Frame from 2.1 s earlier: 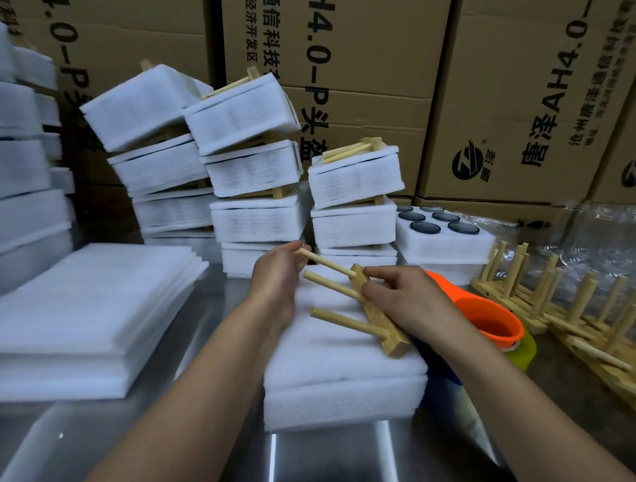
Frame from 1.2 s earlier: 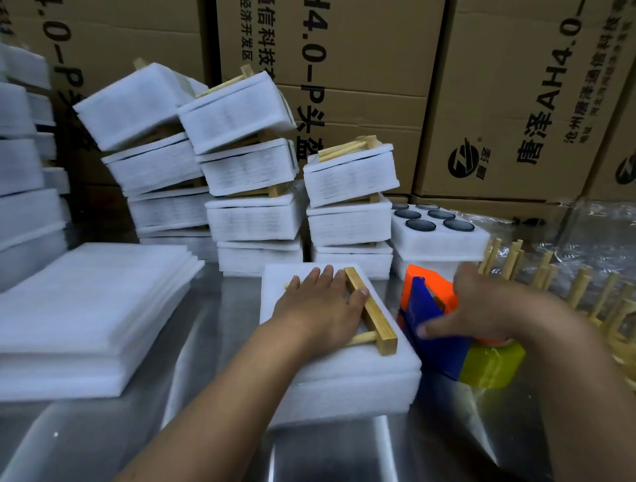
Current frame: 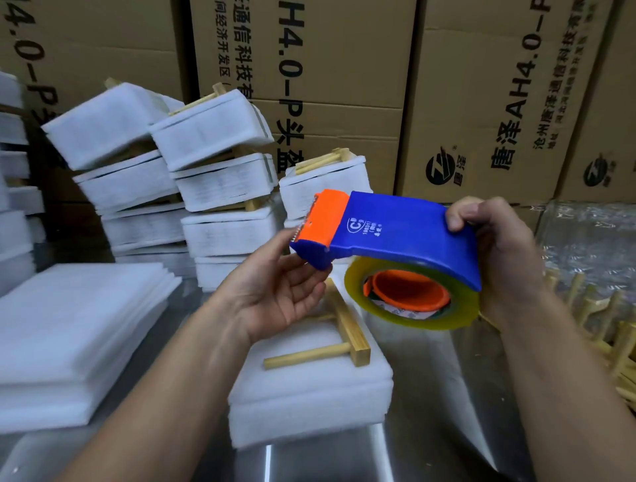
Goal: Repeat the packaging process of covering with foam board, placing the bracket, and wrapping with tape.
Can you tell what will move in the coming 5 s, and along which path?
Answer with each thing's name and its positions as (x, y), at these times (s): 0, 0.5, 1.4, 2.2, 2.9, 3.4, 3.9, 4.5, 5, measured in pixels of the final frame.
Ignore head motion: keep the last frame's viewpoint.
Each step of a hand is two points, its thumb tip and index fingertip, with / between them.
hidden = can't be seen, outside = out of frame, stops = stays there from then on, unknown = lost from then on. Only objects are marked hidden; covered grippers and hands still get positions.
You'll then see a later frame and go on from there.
blue and orange tape dispenser: (397, 253) (377, 245) (367, 249) (353, 250) (439, 255) (431, 287) (419, 315) stops
left hand: (311, 230)/(327, 254) (294, 234)/(304, 239) (286, 231)/(310, 245) (280, 251)/(276, 244) (167, 243)/(155, 268) (158, 322)/(165, 315) (231, 350)/(227, 335) (207, 333)/(209, 323) (324, 282)/(307, 276)
right hand: (459, 214)/(454, 236) (435, 198)/(440, 222) (409, 204)/(415, 221) (383, 272)/(390, 205) (468, 269)/(470, 199) (459, 300)/(445, 244) (446, 340)/(433, 275) (454, 345)/(432, 274) (446, 338)/(430, 277)

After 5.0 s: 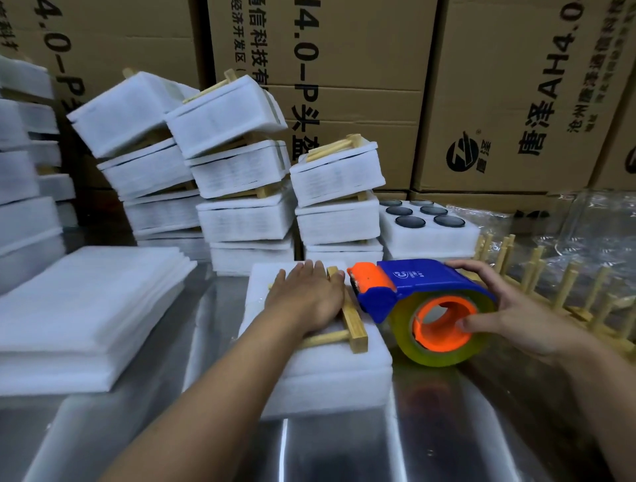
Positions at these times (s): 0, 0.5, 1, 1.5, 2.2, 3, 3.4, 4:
wooden three-peg bracket: (350, 313) (349, 311) (353, 312) (354, 313) (345, 305) (341, 305) (338, 301) (322, 292)
white foam block with foam cover: (326, 358) (326, 358) (326, 358) (326, 358) (321, 361) (314, 363) (308, 361) (305, 353)
blue and orange tape dispenser: (427, 306) (489, 285) (458, 316) (448, 315) (447, 310) (443, 310) (441, 305) (470, 279)
left hand: (331, 269)/(315, 263) (335, 271)/(315, 256) (332, 271)/(319, 268) (330, 272)/(317, 285) (339, 244)/(317, 257) (318, 248)/(306, 250) (310, 244)/(300, 267) (301, 235)/(297, 260)
right hand: (452, 329)/(438, 266) (527, 299)/(499, 239) (481, 305)/(438, 266) (442, 310)/(417, 270) (437, 293)/(419, 272) (421, 283)/(409, 269) (410, 268)/(404, 266) (484, 271)/(457, 245)

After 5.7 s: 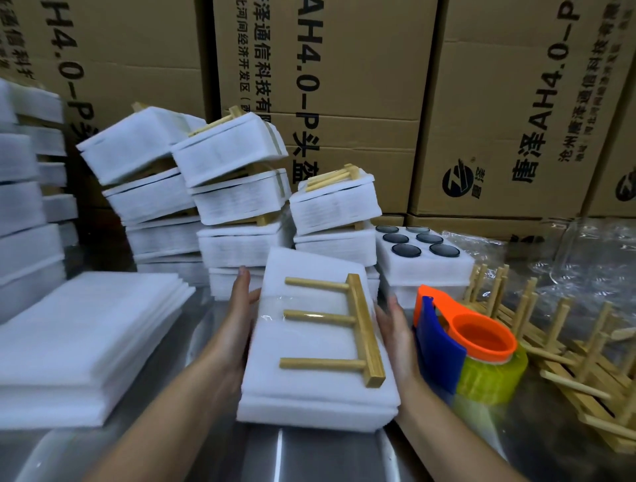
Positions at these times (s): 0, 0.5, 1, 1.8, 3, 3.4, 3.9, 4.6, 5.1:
wooden three-peg bracket: (352, 323) (344, 333) (340, 319) (361, 293) (309, 135) stops
white foam block with foam cover: (318, 348) (304, 362) (307, 356) (335, 328) (313, 164) (319, 161) stops
foam block holding six dark cups: (422, 253) (422, 253) (422, 253) (422, 253) (422, 253) (422, 253) (418, 249) (413, 248) (457, 228)
right hand: (383, 296)/(351, 293) (366, 322)/(368, 328) (357, 312)/(328, 324) (381, 357)/(375, 343) (329, 109)/(351, 139) (360, 191)/(367, 186) (405, 279)/(418, 250) (415, 266)/(407, 243) (437, 262)/(440, 232)

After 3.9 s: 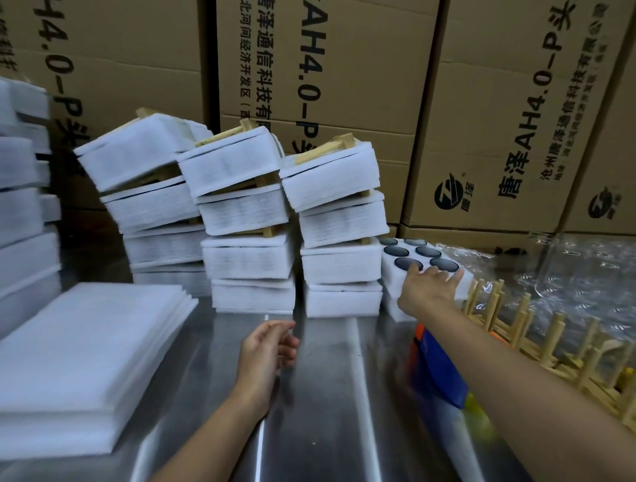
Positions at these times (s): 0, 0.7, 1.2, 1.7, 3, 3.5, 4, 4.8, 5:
foam block holding six dark cups: (422, 264) (416, 263) (471, 250) (332, 390) (350, 453) stops
thin white foam sheet: (84, 343) (84, 343) (84, 343) (84, 343) (51, 346) (346, 337) (342, 368) (341, 372) (339, 377)
wooden three-peg bracket: hidden hidden hidden (591, 414) (591, 414) (591, 414) (591, 414) (591, 414) (567, 401)
left hand: (287, 327)/(296, 326) (290, 327)/(298, 328) (280, 329)/(291, 328) (274, 321)/(279, 314) (144, 316)/(135, 305) (339, 303)/(344, 296) (356, 341)/(346, 309) (353, 350)/(359, 319) (352, 351)/(360, 321)
right hand: (409, 293)/(421, 264) (418, 280)/(409, 257) (448, 281)/(451, 251) outside/(315, 462) (281, 363)/(288, 331) (375, 315)/(378, 302) (350, 342)/(365, 310) (382, 331)/(376, 312) (530, 374)/(497, 352)

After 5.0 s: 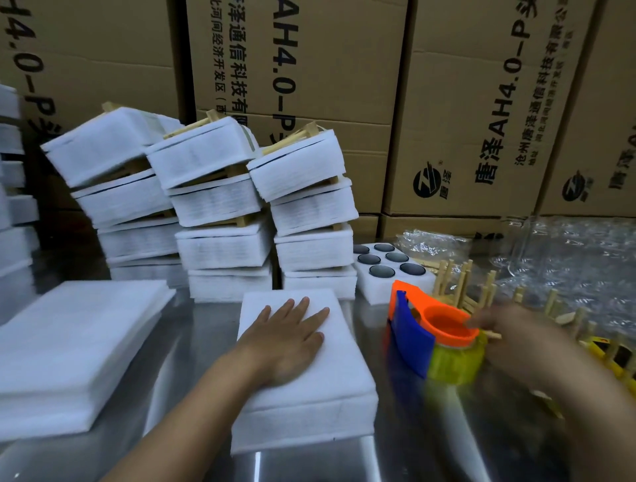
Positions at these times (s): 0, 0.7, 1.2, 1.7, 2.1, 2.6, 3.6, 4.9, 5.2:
blue and orange tape dispenser: (437, 333) (437, 333) (437, 333) (437, 333) (437, 333) (437, 333) (381, 279) (324, 278) (324, 277)
wooden three-peg bracket: (508, 360) (416, 316) (341, 280) (316, 327) (330, 341) (334, 334) (330, 333) stops
left hand: (319, 329)/(328, 301) (318, 329)/(327, 301) (321, 331)/(319, 299) (226, 297)/(261, 302) (316, 306)/(322, 286) (322, 325)/(323, 293) (306, 290)/(312, 276) (275, 273)/(278, 279) (275, 269)/(277, 277)

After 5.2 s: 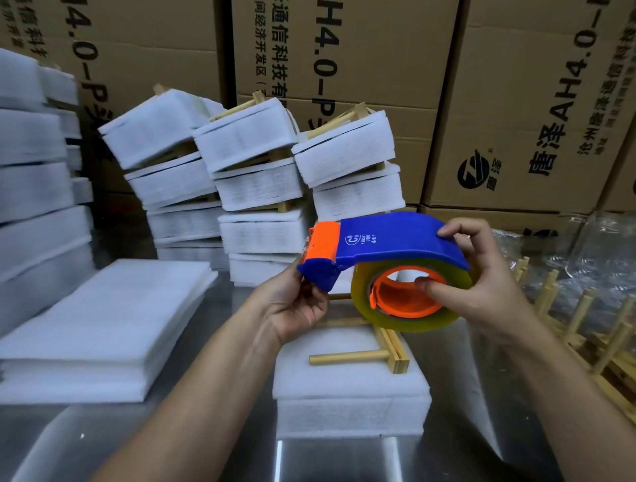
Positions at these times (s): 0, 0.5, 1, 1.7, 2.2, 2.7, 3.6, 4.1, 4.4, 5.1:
blue and orange tape dispenser: (393, 266) (387, 267) (430, 256) (467, 318) (463, 332) (470, 334) (548, 319) (503, 338) (484, 333) (482, 329)
left hand: (322, 257)/(325, 265) (309, 275)/(317, 269) (251, 228)/(251, 257) (257, 320)/(253, 334) (277, 338)/(273, 335) (292, 256)/(293, 246) (376, 296)/(366, 271) (375, 296)/(367, 271) (384, 295)/(363, 272) (385, 269)/(344, 269)
right hand: (419, 288)/(445, 234) (421, 290)/(440, 236) (456, 282)/(468, 219) (498, 337)/(490, 282) (488, 352)/(484, 299) (487, 352)/(482, 297) (579, 342)/(547, 272) (522, 335)/(479, 291) (501, 332)/(458, 291) (483, 331)/(459, 293)

